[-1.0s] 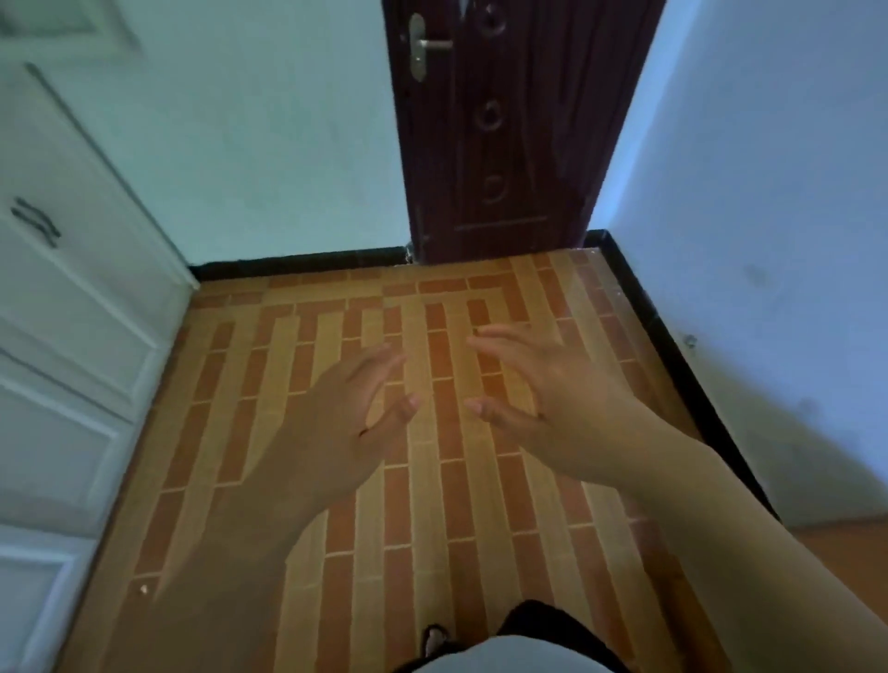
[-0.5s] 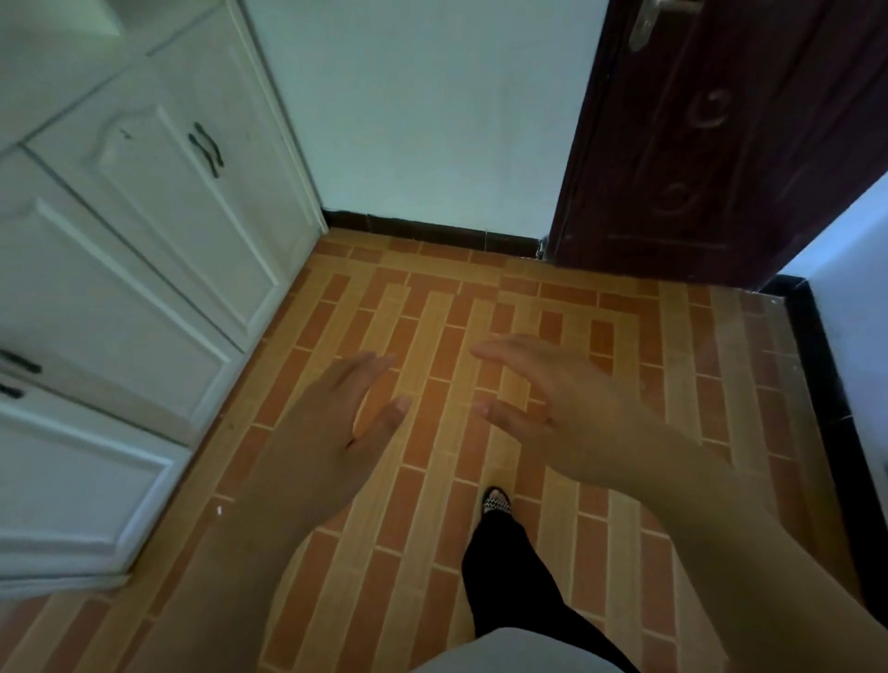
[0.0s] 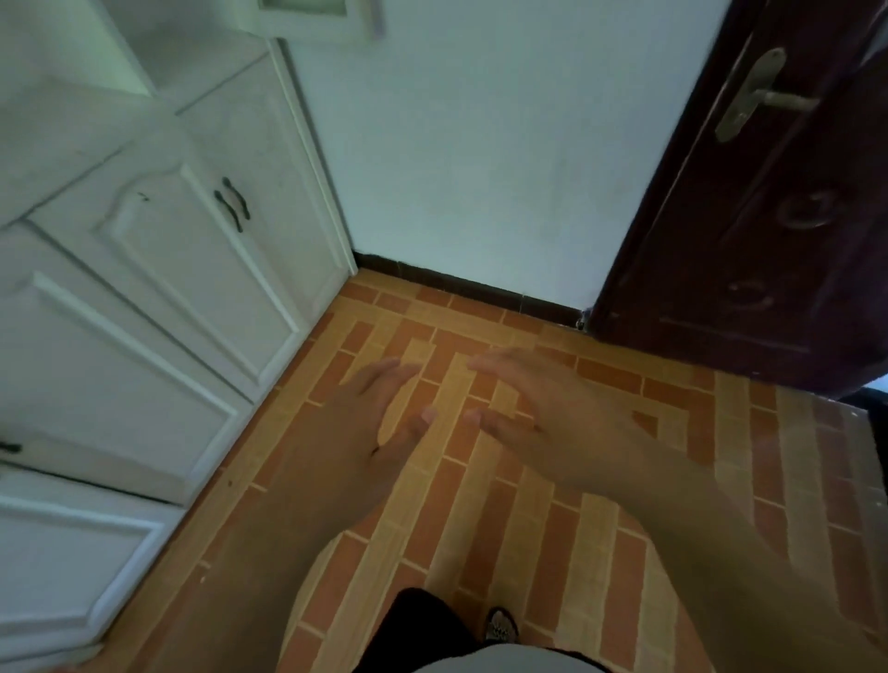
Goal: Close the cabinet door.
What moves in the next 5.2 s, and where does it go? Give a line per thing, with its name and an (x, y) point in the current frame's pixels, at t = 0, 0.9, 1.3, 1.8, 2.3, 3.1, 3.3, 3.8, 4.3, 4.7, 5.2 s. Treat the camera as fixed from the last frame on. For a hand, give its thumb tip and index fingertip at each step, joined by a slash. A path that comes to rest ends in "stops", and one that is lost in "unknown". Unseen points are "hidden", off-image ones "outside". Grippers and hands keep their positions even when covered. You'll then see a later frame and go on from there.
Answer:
white glass-panel cabinet door: (305, 17) (305, 17) (305, 17) (305, 17) outside outside outside outside outside outside outside
left hand: (432, 409)/(426, 359) (303, 11)/(299, 7) outside outside outside outside outside outside outside outside outside
right hand: (463, 411)/(454, 350) (352, 20)/(349, 2) outside outside outside outside outside outside outside outside outside

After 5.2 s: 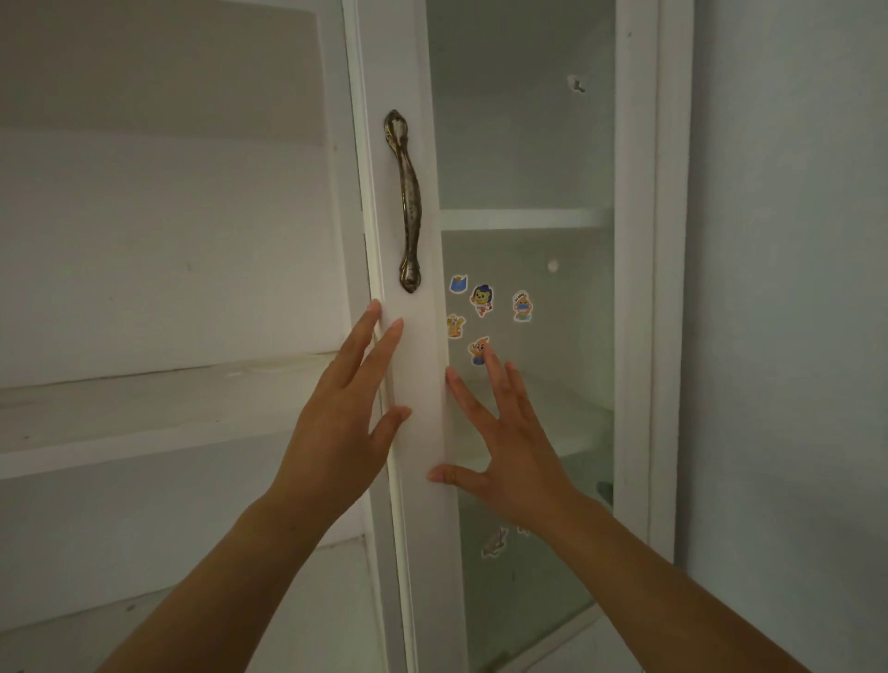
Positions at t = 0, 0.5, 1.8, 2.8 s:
left hand: (416, 409)/(402, 318) (414, 433)/(405, 340) (428, 461)/(403, 343) (433, 432)/(408, 332)
right hand: (424, 473)/(452, 367) (437, 445)/(467, 346) (474, 442)/(482, 340) (466, 441)/(478, 350)

